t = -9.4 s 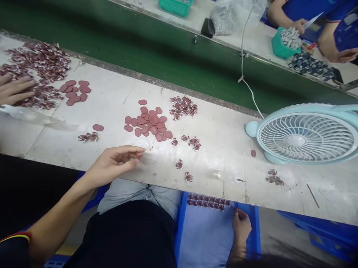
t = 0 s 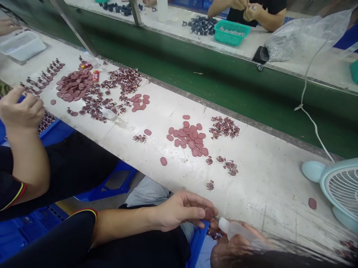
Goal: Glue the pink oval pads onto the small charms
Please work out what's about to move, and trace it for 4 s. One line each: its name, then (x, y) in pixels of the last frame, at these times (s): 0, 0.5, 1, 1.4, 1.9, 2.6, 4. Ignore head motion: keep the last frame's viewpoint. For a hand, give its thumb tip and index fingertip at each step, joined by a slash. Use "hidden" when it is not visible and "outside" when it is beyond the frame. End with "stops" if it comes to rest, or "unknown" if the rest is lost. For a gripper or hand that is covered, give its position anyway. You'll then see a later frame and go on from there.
clear glue bottle with needle tip: hidden hidden (261, 231) (266, 222) (260, 214) stops
pink oval pad: (209, 214) (210, 215) (208, 210) (194, 190) (194, 190) (206, 206) hidden
small maroon charm: (210, 185) (210, 185) (210, 185) (210, 185) (213, 190) (211, 210) outside
left hand: (209, 214)/(215, 210) (208, 214)/(214, 209) (207, 210)/(212, 206) (193, 188)/(196, 185) (194, 191)/(196, 187) (203, 213)/(201, 203) (159, 165)/(159, 163)

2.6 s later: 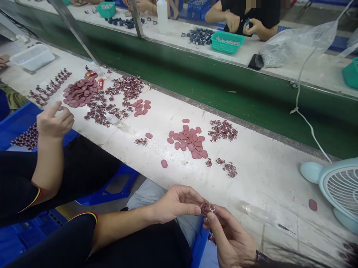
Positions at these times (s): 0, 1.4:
small maroon charm: (210, 211) outside
left hand: (203, 213)/(201, 205) (160, 167)/(160, 165)
right hand: (207, 209)/(206, 206) outside

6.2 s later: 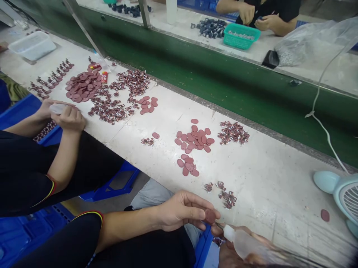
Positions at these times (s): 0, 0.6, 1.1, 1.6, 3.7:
pink oval pad: (210, 216) (204, 207) (197, 198) (203, 209) hidden
small maroon charm: (228, 204) (228, 204) (230, 204) (235, 226) (221, 256)
left hand: (208, 215)/(214, 210) (202, 210)/(206, 202) (196, 199)/(198, 193) (203, 216)/(204, 207) (177, 163)/(176, 163)

